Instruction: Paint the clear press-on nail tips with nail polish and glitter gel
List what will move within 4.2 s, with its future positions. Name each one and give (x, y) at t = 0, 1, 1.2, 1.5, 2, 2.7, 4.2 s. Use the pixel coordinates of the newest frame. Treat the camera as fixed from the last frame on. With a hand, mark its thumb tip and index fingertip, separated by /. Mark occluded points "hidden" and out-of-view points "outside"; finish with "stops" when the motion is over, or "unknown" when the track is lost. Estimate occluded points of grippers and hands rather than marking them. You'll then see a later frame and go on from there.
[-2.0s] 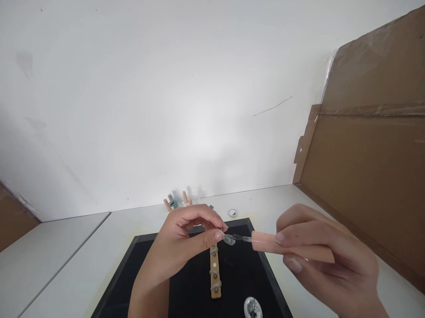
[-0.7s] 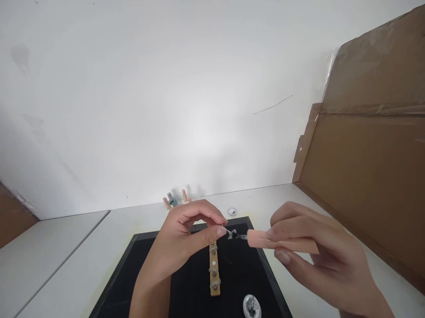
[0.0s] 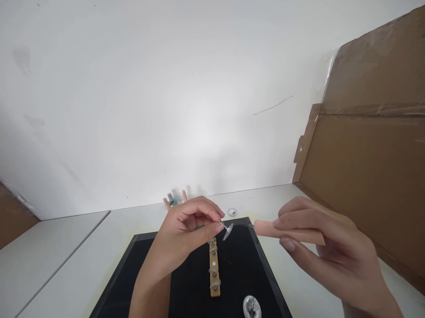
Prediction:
clear nail tip on small metal holder: (227, 231) (229, 224) (227, 219) (227, 221) (238, 233) (234, 232) (233, 226)
left hand: (222, 223)/(221, 224) (225, 223)/(218, 228) (226, 225)/(216, 226) (228, 225)/(217, 226) (238, 238)/(225, 238) (234, 238)/(224, 239) (235, 229)/(223, 202)
right hand: (281, 232)/(275, 234) (280, 236)/(278, 233) (282, 235)/(278, 233) (281, 235)/(277, 236) (275, 240)/(272, 239) (279, 237)/(279, 241) (280, 231)/(278, 231)

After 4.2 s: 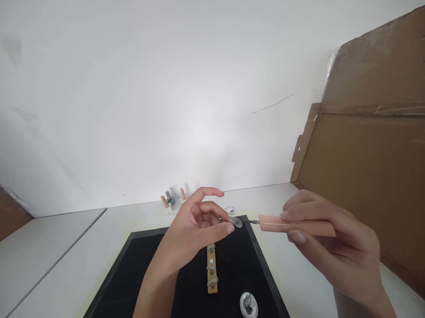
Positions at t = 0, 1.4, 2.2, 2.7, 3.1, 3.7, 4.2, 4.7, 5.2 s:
peach-handled nail polish brush: (287, 225) (281, 226) (281, 228) (278, 224) (283, 228) (279, 226) (285, 229) (280, 228) (285, 230)
left hand: (237, 224)/(224, 197) (240, 227)/(235, 226) (238, 223)/(236, 223) (242, 227)/(238, 226) (242, 223)/(240, 222) (241, 229)/(238, 227) (240, 224)/(239, 225) stops
right hand: (282, 226)/(282, 224) (277, 229)/(276, 226) (276, 224)/(276, 232) (274, 225)/(271, 224) (278, 222)/(279, 233) (277, 230)/(275, 227) (282, 224)/(283, 236) (278, 230)/(278, 231) (281, 228)/(282, 237)

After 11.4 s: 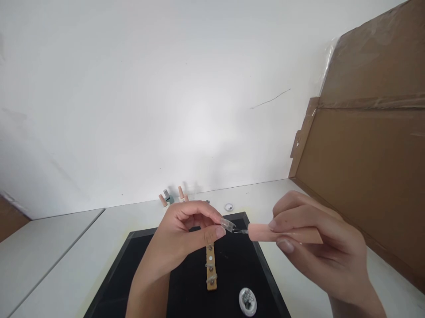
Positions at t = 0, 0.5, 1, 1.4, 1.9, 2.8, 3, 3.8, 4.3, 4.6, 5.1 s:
clear nail tip on small metal holder: (228, 225) (226, 226) (227, 232) (228, 234) (229, 235) (229, 236) (229, 237) (227, 233) (227, 230) stops

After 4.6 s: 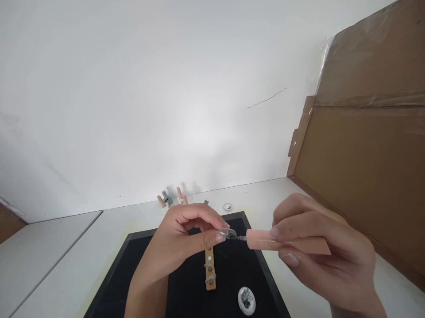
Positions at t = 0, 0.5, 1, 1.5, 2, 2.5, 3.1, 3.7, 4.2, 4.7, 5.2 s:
clear nail tip on small metal holder: (227, 233) (229, 232) (230, 231) (222, 234) (227, 232) (229, 233) (229, 234) (232, 235) (230, 236) (225, 240) (227, 243)
left hand: (228, 233)/(226, 233) (229, 232)/(227, 233) (229, 232)/(228, 231) (222, 235)/(220, 233) (227, 235)/(225, 232) (227, 235)/(226, 234) (226, 234)/(225, 235) (232, 236)/(228, 234) (230, 237)/(228, 235) (226, 242)/(222, 239) (229, 238)/(225, 237)

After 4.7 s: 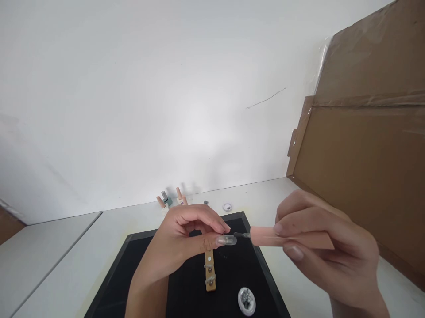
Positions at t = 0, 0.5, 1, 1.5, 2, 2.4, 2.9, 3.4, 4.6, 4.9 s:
peach-handled nail polish brush: (280, 238) (275, 241) (278, 238) (268, 244) (261, 247) (266, 243) (264, 251) (270, 234) (273, 236) (273, 230)
clear nail tip on small metal holder: (226, 239) (228, 242) (224, 245) (218, 243) (217, 244) (213, 245) (219, 248) (214, 251) (221, 225) (220, 224)
left hand: (227, 241)/(223, 238) (230, 237)/(226, 236) (225, 241)/(223, 239) (218, 240)/(217, 236) (219, 239)/(218, 232) (213, 240)/(209, 237) (221, 240)/(218, 237) (214, 246)/(212, 243) (218, 228)/(216, 226) (217, 228)/(214, 225)
right hand: (276, 238)/(277, 242) (275, 244)/(270, 245) (275, 241)/(277, 241) (274, 256)/(263, 249) (260, 262)/(258, 265) (267, 243)/(267, 262) (261, 254)/(260, 267) (267, 230)/(270, 246) (271, 232)/(271, 250) (269, 235)/(269, 242)

